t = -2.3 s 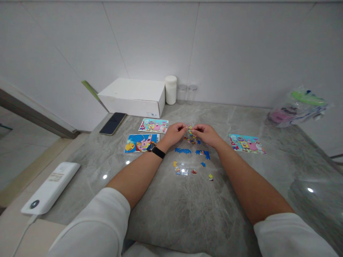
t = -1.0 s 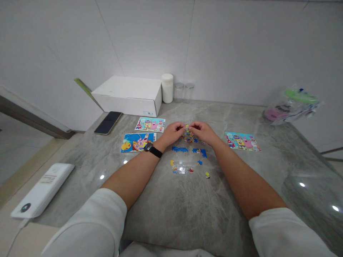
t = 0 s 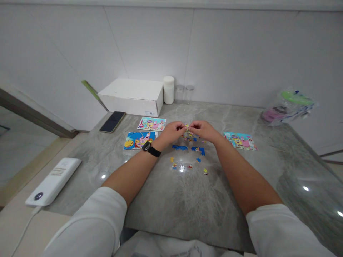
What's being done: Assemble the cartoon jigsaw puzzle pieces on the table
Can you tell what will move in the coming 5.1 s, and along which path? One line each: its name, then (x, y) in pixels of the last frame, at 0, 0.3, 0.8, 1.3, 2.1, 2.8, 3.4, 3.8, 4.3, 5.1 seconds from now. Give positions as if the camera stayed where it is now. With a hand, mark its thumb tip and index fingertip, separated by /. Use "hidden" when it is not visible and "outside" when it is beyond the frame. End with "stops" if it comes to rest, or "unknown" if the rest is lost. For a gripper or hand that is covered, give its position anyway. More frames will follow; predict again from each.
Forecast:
yellow and blue puzzle piece: (187, 126) (180, 134) (175, 148) (173, 155) stops
left hand: (186, 128)/(185, 131) (176, 135)/(174, 137) (171, 160)/(169, 153) (172, 161)/(169, 155) (172, 161)/(169, 156) (171, 161)/(172, 157) (170, 158)/(174, 158) (171, 159)/(174, 157) (172, 159)/(174, 157) (167, 145)/(165, 150)
right hand: (187, 129)/(190, 132) (181, 137)/(183, 139) (176, 147)/(178, 150) (174, 151)/(175, 153) (175, 152)/(175, 154) (178, 142)/(179, 144) (182, 134)/(183, 137) (183, 133)/(184, 136) (186, 131)/(187, 133) (205, 119)/(204, 122)

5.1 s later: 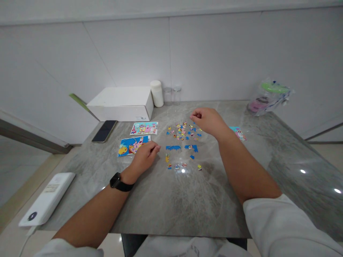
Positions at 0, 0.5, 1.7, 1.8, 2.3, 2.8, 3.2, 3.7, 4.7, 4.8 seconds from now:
left hand: (160, 146)/(159, 152) (167, 121)/(168, 122) (177, 136)/(180, 134) (177, 136)/(179, 135) (175, 134)/(178, 130) (174, 130)/(174, 130) (176, 132)/(176, 129) (176, 134)/(177, 132) (173, 130)/(174, 130) (174, 130)/(175, 130)
right hand: (192, 117)/(192, 120) (196, 117)/(195, 119) (185, 132)/(183, 131) (185, 132)/(184, 132) (186, 132)/(185, 133) (182, 132)/(181, 132) stops

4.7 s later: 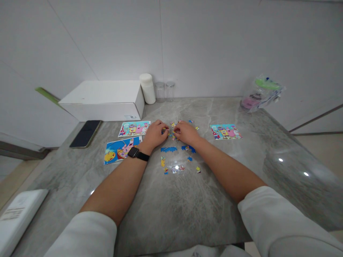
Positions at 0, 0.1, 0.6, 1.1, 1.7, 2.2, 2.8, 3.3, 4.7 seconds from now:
yellow puzzle piece: (173, 131) (173, 131) (173, 124) (169, 135) (158, 155) (162, 165) stops
left hand: (168, 130)/(169, 130) (168, 130)/(169, 130) (171, 125)/(170, 127) (165, 137)/(164, 141) (157, 156)/(156, 159) (161, 166)/(159, 171) (165, 166)/(162, 172) (163, 165)/(162, 171) (158, 164)/(166, 160)
right hand: (175, 133)/(174, 132) (176, 132)/(175, 132) (175, 125)/(174, 124) (170, 138)/(169, 132) (170, 175)/(166, 173) (172, 172)/(170, 168) (169, 167)/(166, 163) (168, 166)/(165, 161) (165, 171)/(164, 168)

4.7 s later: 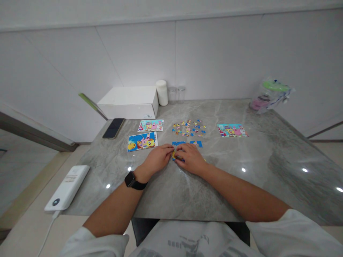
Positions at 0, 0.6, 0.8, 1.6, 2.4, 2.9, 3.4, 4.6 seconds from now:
left hand: (170, 153)/(177, 151) (172, 154)/(177, 152) (172, 155)/(178, 153) (173, 159)/(177, 156) stops
right hand: (175, 160)/(175, 157) (176, 161)/(175, 157) (177, 160)/(175, 157) (181, 162)/(180, 158) (179, 162)/(179, 159) (179, 162)/(180, 159) (179, 162)/(178, 159) (185, 157)/(182, 154)

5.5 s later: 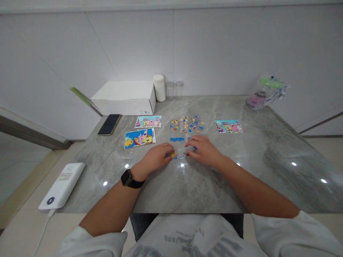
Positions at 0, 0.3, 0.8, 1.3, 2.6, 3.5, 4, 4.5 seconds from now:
left hand: (171, 157)/(175, 154) (170, 157)/(175, 152) (175, 156)/(179, 154) (180, 162)/(184, 158) (164, 150)/(175, 148) (157, 148)/(158, 151) (162, 116)/(165, 116) (178, 121)/(182, 118)
right hand: (188, 152)/(185, 148) (197, 153)/(194, 149) (189, 156)/(187, 154) (190, 157)/(188, 155) (189, 156)/(188, 155) (206, 131)/(201, 129) (201, 108)/(199, 108) (192, 116)/(190, 115)

